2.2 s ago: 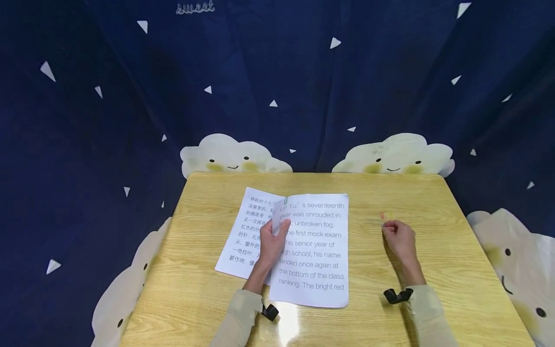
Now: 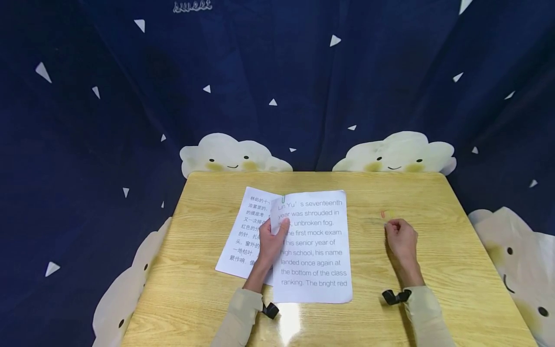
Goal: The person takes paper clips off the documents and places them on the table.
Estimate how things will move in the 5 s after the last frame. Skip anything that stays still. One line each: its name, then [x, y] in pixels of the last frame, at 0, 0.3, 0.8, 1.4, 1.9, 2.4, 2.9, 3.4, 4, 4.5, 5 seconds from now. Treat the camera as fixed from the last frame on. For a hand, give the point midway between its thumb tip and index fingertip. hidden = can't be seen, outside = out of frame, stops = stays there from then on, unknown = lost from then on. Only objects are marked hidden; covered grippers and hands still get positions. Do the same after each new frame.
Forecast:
English text document: [311, 246] [312, 246] [314, 248] [316, 251] [319, 253] [322, 255] [324, 257] [325, 259] [324, 263] stops
green paper clip: [283, 199] [283, 199] [283, 199] [283, 199] [283, 199] [283, 199] [283, 199] [305, 209] [310, 203] stops
left hand: [291, 216] [290, 216] [292, 216] [295, 218] [298, 219] [302, 220] [306, 222] stops
right hand: [390, 223] [388, 217] [377, 208] [354, 197] [336, 199] [327, 200] [313, 202] [308, 201] [314, 198] stops

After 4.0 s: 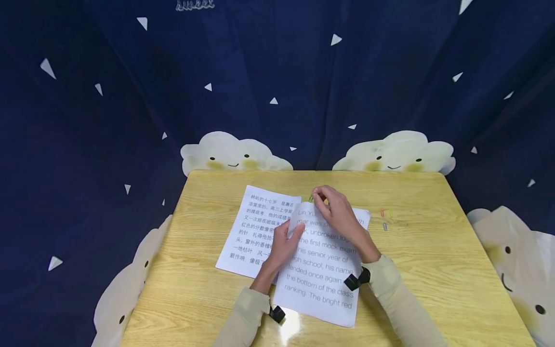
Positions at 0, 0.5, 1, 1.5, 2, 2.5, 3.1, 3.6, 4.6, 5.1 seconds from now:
English text document: [323, 261] [322, 260] [321, 259] [319, 258] stops
green paper clip: [311, 199] [310, 198] [312, 198] [320, 198] [337, 199] [357, 200] [370, 205] [384, 211] [392, 226] [394, 227]
left hand: [309, 223] [307, 222] [306, 220] [303, 220] [301, 220] stops
right hand: [314, 196] [313, 198] [317, 197] [326, 198] [343, 198] [362, 197] [374, 203] [388, 207] [395, 223] [400, 221]

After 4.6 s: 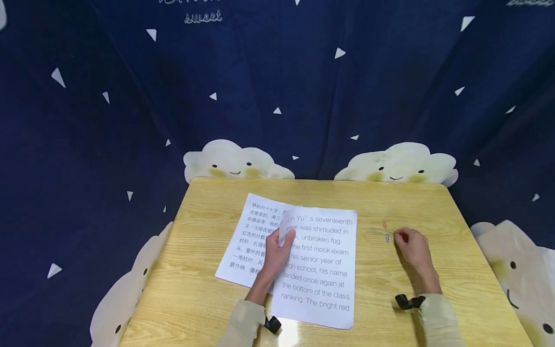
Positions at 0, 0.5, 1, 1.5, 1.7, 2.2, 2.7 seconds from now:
English text document: [316, 265] [318, 266] [327, 269] [337, 266] [338, 264] [339, 258] [337, 253]
left hand: [297, 227] [299, 228] [306, 229] [316, 227] [314, 223] [314, 220] [312, 218]
right hand: [397, 234] [402, 231] [376, 238] [364, 240] [364, 236] [365, 229] [365, 223]

